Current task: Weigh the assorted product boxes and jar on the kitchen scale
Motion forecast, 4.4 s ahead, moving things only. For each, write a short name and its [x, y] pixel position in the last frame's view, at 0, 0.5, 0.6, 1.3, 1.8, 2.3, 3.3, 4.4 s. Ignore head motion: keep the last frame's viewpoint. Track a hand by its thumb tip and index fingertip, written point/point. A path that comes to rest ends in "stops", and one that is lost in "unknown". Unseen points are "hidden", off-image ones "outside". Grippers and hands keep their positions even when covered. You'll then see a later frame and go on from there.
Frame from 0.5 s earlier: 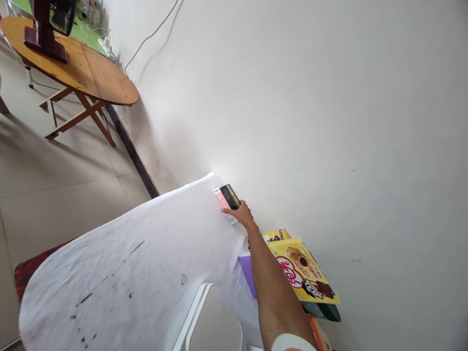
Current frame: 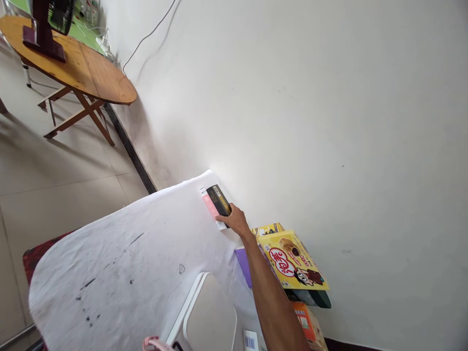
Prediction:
black and gold box: [219, 201] [199, 220] [200, 224] [217, 325] [215, 323] outside outside outside
pink and white box: [211, 208] [185, 227] [185, 232] [195, 237] [195, 237] [195, 237] [185, 225] outside
right hand: [217, 217]/[223, 211] [197, 240]/[206, 226] [202, 241]/[208, 230] outside/[234, 324] outside/[232, 337] outside [187, 227]/[196, 222] outside/[279, 350]

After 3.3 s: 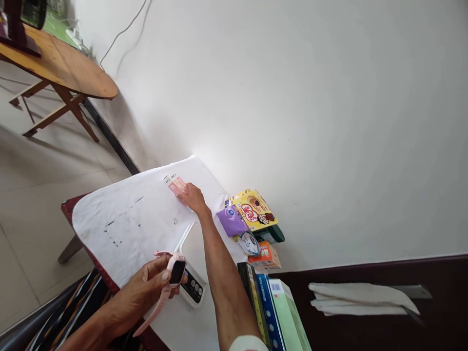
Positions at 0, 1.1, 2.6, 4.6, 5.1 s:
pink and white box: [177, 187] [217, 266] [266, 296] [197, 175] [199, 179]
right hand: [179, 191]/[185, 189] [233, 257]/[241, 243] [268, 302]/[276, 298] [198, 182]/[202, 176] [201, 192]/[210, 183]

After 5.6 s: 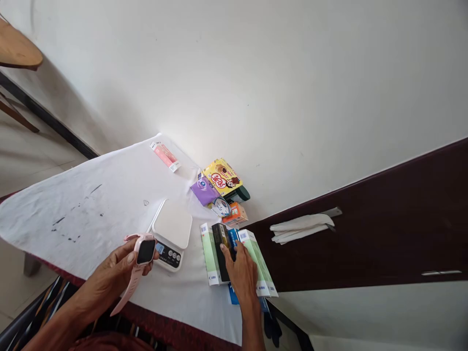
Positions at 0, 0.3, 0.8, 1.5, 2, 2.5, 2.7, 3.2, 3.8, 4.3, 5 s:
pink smartwatch: [144, 253] [144, 255] [142, 255] [141, 255] [139, 244] [141, 241] [140, 246] [144, 257] [144, 256] [142, 257] [140, 256]
light green and white box: [209, 253] [209, 253] [209, 253] [209, 253] [209, 253] [209, 253] [209, 253] [209, 253] [216, 252] [177, 228] [176, 215]
black and gold box: [222, 250] [221, 248] [179, 218] [178, 208] [168, 146] [168, 149] stops
left hand: [139, 250]/[152, 247] [138, 250]/[152, 245] [138, 251]/[154, 249] [138, 251]/[153, 247] [128, 246]/[153, 240] [128, 244]/[152, 238] [133, 244]/[153, 243] [140, 253]/[153, 247] [139, 252]/[153, 248] [136, 253]/[151, 250] [135, 254]/[152, 250]
right hand: [224, 243]/[233, 238] [219, 245]/[227, 236] [180, 224]/[184, 210] [180, 217]/[185, 203] [170, 154]/[174, 148] [168, 156]/[177, 148] [173, 169]/[179, 161] [223, 259]/[230, 250] [210, 250]/[220, 239] [180, 231]/[189, 214] [181, 222]/[191, 208]

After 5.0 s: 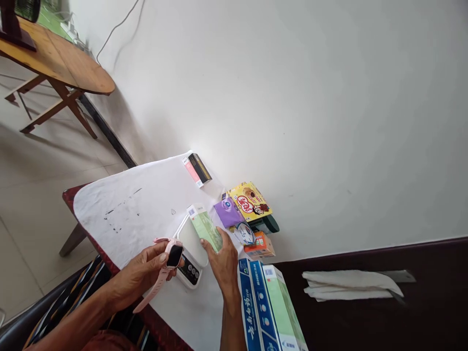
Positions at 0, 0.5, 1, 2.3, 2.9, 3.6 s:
pink smartwatch: [172, 257] [172, 247] hidden [175, 259] stops
light green and white box: [205, 228] [207, 159] [204, 160] [207, 165] stops
light green and white box: [284, 309] [284, 309] [284, 309] [279, 289] [204, 237] [207, 228]
right hand: [204, 236]/[215, 225] [206, 167]/[214, 165] [203, 169]/[215, 165] [274, 296]/[289, 295] [202, 247]/[214, 235] [213, 239]/[221, 229]

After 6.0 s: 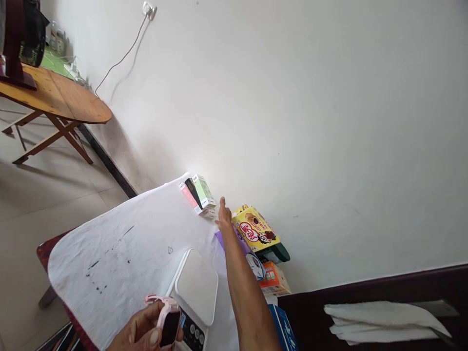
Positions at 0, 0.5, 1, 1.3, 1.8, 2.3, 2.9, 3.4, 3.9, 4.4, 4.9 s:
pink smartwatch: hidden hidden hidden [166, 332] [166, 332] [166, 340] [164, 342] [163, 339] [164, 332] [166, 337] [168, 340]
light green and white box: [203, 191] [208, 191] [213, 201] stops
blue toothpaste box: [285, 330] [285, 330] [285, 330] [285, 330] outside [213, 292] [207, 286] [185, 210] [190, 207] stops

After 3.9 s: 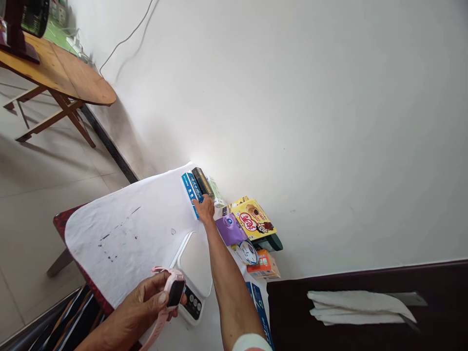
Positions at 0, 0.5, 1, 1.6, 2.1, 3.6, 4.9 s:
pink smartwatch: [173, 293] [174, 298] [176, 301] [174, 302] [174, 303] [172, 293] [174, 294]
blue toothpaste box: [259, 312] [259, 312] [269, 346] [216, 278] [215, 286] [206, 181] [220, 184]
left hand: [171, 289]/[184, 289] [171, 295]/[182, 288] [176, 299]/[182, 291] [172, 298]/[183, 296] [171, 298]/[183, 293] [172, 289]/[185, 291] [172, 288]/[183, 289]
right hand: [194, 200]/[199, 197] [237, 256]/[243, 248] [255, 339]/[266, 333] [202, 274]/[212, 252] [211, 282]/[222, 260] [194, 198]/[212, 183] [256, 230]/[273, 228]

